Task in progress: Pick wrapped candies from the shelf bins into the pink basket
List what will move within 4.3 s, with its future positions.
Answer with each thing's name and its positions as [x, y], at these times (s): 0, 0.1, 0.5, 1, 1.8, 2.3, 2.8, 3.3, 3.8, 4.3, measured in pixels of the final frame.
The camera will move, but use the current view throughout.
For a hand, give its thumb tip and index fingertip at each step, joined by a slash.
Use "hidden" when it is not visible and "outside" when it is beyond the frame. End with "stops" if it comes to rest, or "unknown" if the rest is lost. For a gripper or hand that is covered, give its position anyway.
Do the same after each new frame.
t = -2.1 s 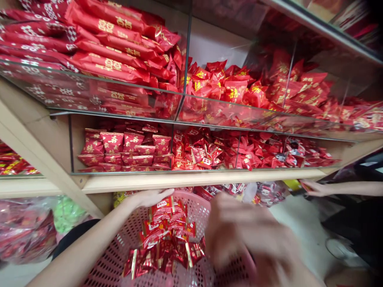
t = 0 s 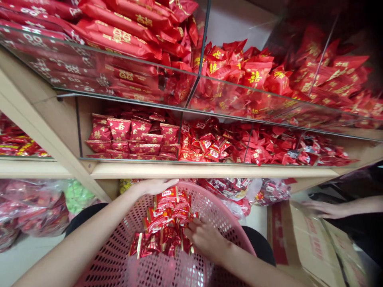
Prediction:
pink plastic basket: [168, 241] [168, 239] [174, 228] [173, 232] [169, 241] [168, 239] [173, 230] [173, 232] [173, 234] [173, 235]
red and gold wrapped candy: hidden hidden hidden [210, 132] [200, 232] [198, 237] [203, 237] stops
red candy with white label: hidden hidden hidden hidden hidden hidden hidden hidden [212, 150] [226, 153]
right hand: [190, 237]/[189, 237] [191, 238]/[189, 237] [208, 161]/[203, 159] [208, 139]/[204, 124] [208, 235]/[195, 221] [207, 229]/[197, 226] [208, 212]/[201, 204] [223, 153]/[214, 151] [217, 151]/[209, 151] [227, 157]/[222, 148]

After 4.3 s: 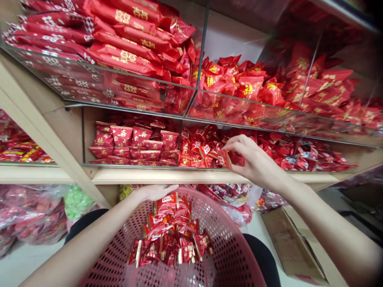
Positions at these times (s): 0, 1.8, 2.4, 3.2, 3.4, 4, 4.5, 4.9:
pink plastic basket: [172, 242] [172, 235] [173, 240] [172, 248] [171, 249] [170, 250] [170, 250] [172, 240]
red candy with white label: [224, 159] [197, 216] hidden hidden hidden hidden hidden hidden
red candy with white label: hidden hidden [219, 148] [225, 157] [199, 195] [189, 231] [190, 231] hidden
right hand: [226, 163]/[221, 154] [199, 217]/[202, 211] [215, 148]/[220, 146] [227, 159]/[231, 160] [207, 202]/[207, 200] [185, 248]/[184, 240] [190, 249]/[187, 236] [205, 192]/[202, 188]

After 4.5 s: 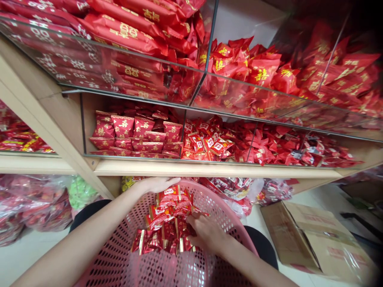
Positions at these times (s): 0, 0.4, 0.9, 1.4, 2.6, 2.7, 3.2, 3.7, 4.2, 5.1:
pink plastic basket: [172, 239] [174, 230] [175, 229] [175, 231] [173, 234] [172, 234] [175, 229] [174, 230] [174, 234] [174, 234]
red candy with white label: hidden hidden [217, 147] [217, 148] [201, 210] [200, 209] [201, 208] [201, 208] [201, 208] hidden
red candy with white label: hidden hidden hidden hidden hidden hidden [211, 150] [209, 150] [221, 145] [201, 204]
right hand: [191, 239]/[189, 226] [208, 184]/[204, 180] [228, 149]/[217, 145] [226, 152]/[217, 144] [209, 216]/[206, 209] [206, 214]/[203, 206] [219, 169]/[217, 168] [217, 151]/[208, 144] [220, 154]/[223, 145] [213, 207]/[207, 204]

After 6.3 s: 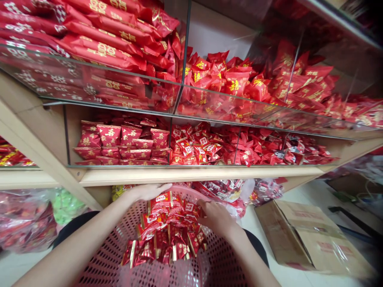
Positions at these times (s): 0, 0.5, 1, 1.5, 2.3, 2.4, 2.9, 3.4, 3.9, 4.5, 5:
pink plastic basket: [165, 242] [166, 233] [167, 237] stops
red candy with white label: hidden [210, 148] [201, 151] [206, 146] [186, 200] stops
right hand: [202, 218]/[199, 209] [199, 193]/[201, 196] [197, 153]/[207, 157] [205, 155]/[210, 158] [189, 205]/[190, 194] [189, 205]/[190, 193] [203, 172]/[203, 171] [216, 150]/[210, 149] [214, 148]/[208, 147] [217, 148]/[208, 147] [220, 156]/[211, 147]

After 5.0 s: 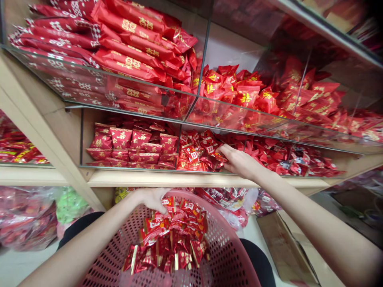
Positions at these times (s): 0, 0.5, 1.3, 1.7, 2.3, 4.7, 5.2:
pink plastic basket: [169, 245] [169, 245] [169, 245] [169, 245] [174, 247] [177, 251] [179, 252]
red candy with white label: [220, 155] [193, 200] [177, 204] [178, 205] hidden hidden hidden
left hand: [167, 217]/[182, 188] [170, 218]/[183, 187] [169, 218]/[183, 189] [172, 216]/[184, 189] [182, 197]/[187, 194] stops
right hand: [226, 163]/[217, 154] [197, 212]/[191, 198] [187, 205]/[183, 201] [182, 208]/[180, 200] [211, 162]/[212, 156] unknown

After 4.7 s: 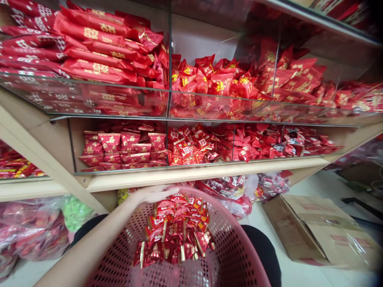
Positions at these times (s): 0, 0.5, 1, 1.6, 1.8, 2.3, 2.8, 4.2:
pink plastic basket: [178, 242] [180, 243] [178, 237] [173, 225] [177, 224] [176, 226] [175, 230] [173, 235]
small red wrapped candy: hidden hidden hidden hidden hidden [210, 135] [210, 138] [185, 195]

